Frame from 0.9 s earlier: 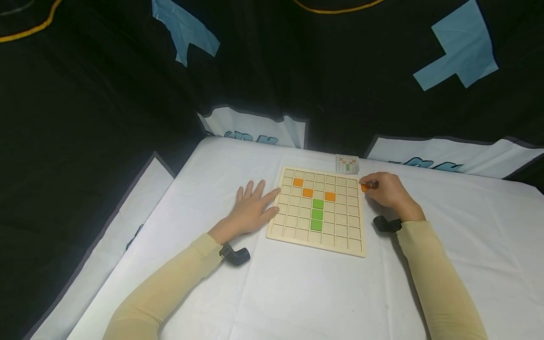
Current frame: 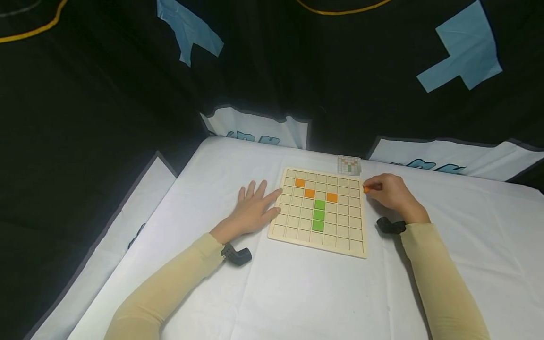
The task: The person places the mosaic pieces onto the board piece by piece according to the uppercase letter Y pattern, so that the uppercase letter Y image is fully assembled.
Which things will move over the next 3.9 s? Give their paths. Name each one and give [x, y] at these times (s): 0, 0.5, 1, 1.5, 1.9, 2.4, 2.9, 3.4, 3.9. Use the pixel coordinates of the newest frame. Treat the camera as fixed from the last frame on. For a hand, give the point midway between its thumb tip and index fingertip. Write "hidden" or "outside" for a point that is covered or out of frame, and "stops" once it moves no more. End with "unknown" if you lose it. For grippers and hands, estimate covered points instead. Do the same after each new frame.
orange square mosaic tile: [366, 190] [363, 189] [353, 190] [345, 190] stops
right hand: [357, 188] [354, 188] [344, 189] [337, 188] stops

